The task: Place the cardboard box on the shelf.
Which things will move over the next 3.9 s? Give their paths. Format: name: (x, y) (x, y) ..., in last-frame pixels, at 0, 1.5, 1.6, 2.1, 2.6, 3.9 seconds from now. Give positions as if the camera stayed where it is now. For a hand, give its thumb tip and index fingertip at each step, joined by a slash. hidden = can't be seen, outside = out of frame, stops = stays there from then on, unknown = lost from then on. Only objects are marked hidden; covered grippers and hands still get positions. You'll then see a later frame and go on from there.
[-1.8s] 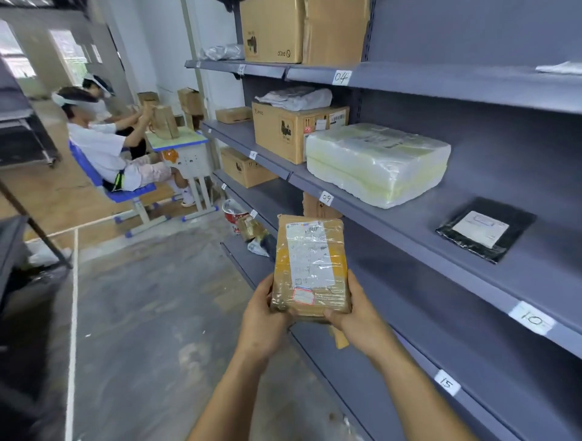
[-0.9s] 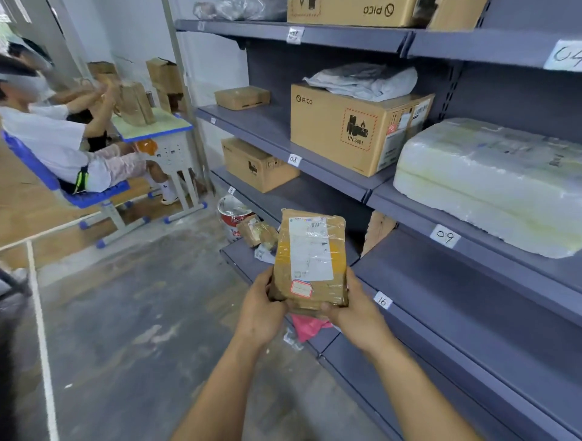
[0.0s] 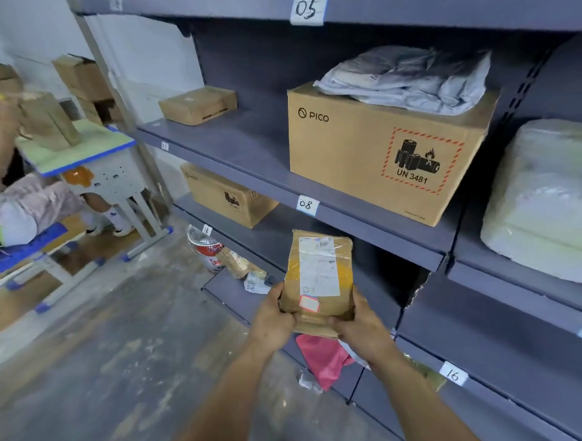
small taped cardboard box with white label: (318, 280) (310, 230) (314, 227) (320, 220) (311, 228) (311, 228)
left hand: (292, 323)/(299, 293) (301, 233)/(300, 225) (307, 229)/(302, 223) (312, 217)/(307, 216) (305, 226)/(298, 225) outside
right hand: (325, 325)/(335, 287) (316, 240)/(335, 233) (323, 236)/(337, 228) (329, 226)/(343, 218) (323, 237)/(338, 236) outside

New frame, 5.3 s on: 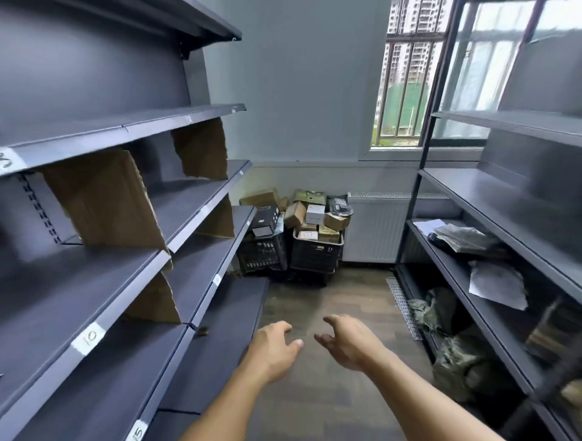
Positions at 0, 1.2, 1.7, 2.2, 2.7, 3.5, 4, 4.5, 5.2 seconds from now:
black hair dryer box: (264, 221) (264, 221) (264, 221) (264, 221) (264, 221) (266, 221) (273, 215) (279, 184) (291, 162)
left hand: (302, 337)/(291, 322) (319, 220)/(313, 220) (299, 201)/(295, 202) (291, 197)/(287, 199) (283, 200)/(279, 203) (268, 221)/(262, 227) (276, 216)/(269, 222) (282, 187)/(276, 190) (294, 162)/(291, 160)
right hand: (315, 332)/(326, 319) (328, 222)/(332, 225) (308, 201)/(312, 202) (299, 196)/(300, 196) (292, 196)/(291, 198) (275, 205)/(275, 206) (279, 197)/(279, 198) (289, 166)/(288, 167) (298, 140)/(296, 139)

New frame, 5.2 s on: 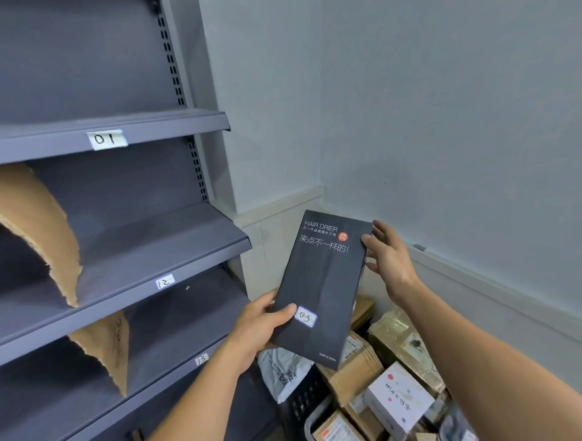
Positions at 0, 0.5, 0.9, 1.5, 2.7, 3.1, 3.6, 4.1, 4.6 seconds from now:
black hair dryer box: (322, 285) (300, 269) (288, 259) (104, 321) hidden hidden hidden hidden hidden
left hand: (295, 310)/(297, 296) (277, 313)/(275, 288) (265, 324)/(250, 285) outside/(32, 406) unknown
right hand: (364, 235)/(371, 222) (325, 288)/(334, 254) (313, 296)/(331, 251) (158, 401)/(165, 309) unknown

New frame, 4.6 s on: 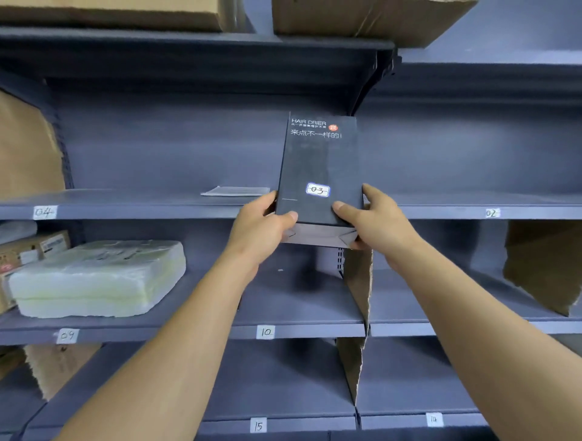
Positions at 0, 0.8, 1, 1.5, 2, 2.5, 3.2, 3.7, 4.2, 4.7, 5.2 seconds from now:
black hair dryer box: (319, 177) (303, 182) (299, 181) (298, 181) (294, 182) (294, 182) (294, 182) (294, 182) hidden hidden hidden
left hand: (293, 215)/(303, 196) (274, 178)/(270, 190) (269, 179)/(269, 187) (269, 183)/(265, 192) (262, 197)/(260, 201) (265, 250)/(261, 235) (325, 372)/(316, 360) outside outside outside outside
right hand: (336, 203)/(339, 196) (323, 171)/(328, 179) (316, 172)/(328, 184) (315, 174)/(330, 188) (315, 197)/(327, 208) (302, 251)/(317, 244) (357, 371)/(367, 372) outside outside outside outside

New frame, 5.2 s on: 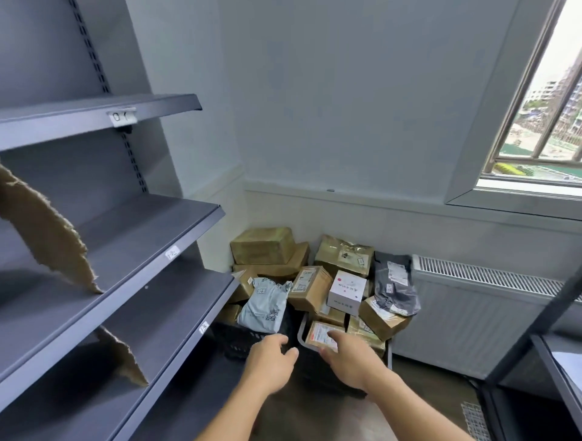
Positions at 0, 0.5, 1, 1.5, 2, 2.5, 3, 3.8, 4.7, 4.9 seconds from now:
long cardboard box wrapped in yellowish tape: (263, 246) (263, 246) (263, 246) (263, 246) (265, 245) (267, 240) (277, 216) (318, 179) (319, 186) (302, 200)
left hand: (296, 345)/(286, 332) (299, 282)/(295, 280) (281, 250)/(275, 249) (274, 238)/(268, 242) (273, 238)/(267, 249) (273, 242)/(272, 246) (277, 225)/(274, 224) (302, 203)/(296, 193) (347, 218)/(322, 211) (331, 238)/(307, 227)
right hand: (320, 343)/(328, 329) (317, 278)/(323, 273) (298, 242)/(306, 240) (293, 229)/(296, 232) (284, 229)/(288, 227) (289, 231)/(293, 228) (303, 205)/(305, 209) (347, 183)/(341, 186) (348, 215)/(346, 197) (334, 231)/(329, 211)

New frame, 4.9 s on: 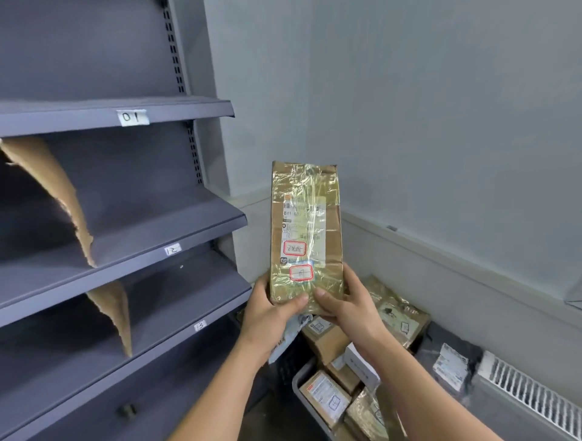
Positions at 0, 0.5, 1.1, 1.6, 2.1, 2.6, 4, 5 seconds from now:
long cardboard box wrapped in yellowish tape: (306, 237) (229, 274) (41, 419) outside hidden hidden hidden hidden
left hand: (309, 299)/(290, 274) (241, 355)/(214, 326) outside unknown
right hand: (314, 292)/(320, 263) (246, 342)/(250, 304) outside/(87, 440) unknown

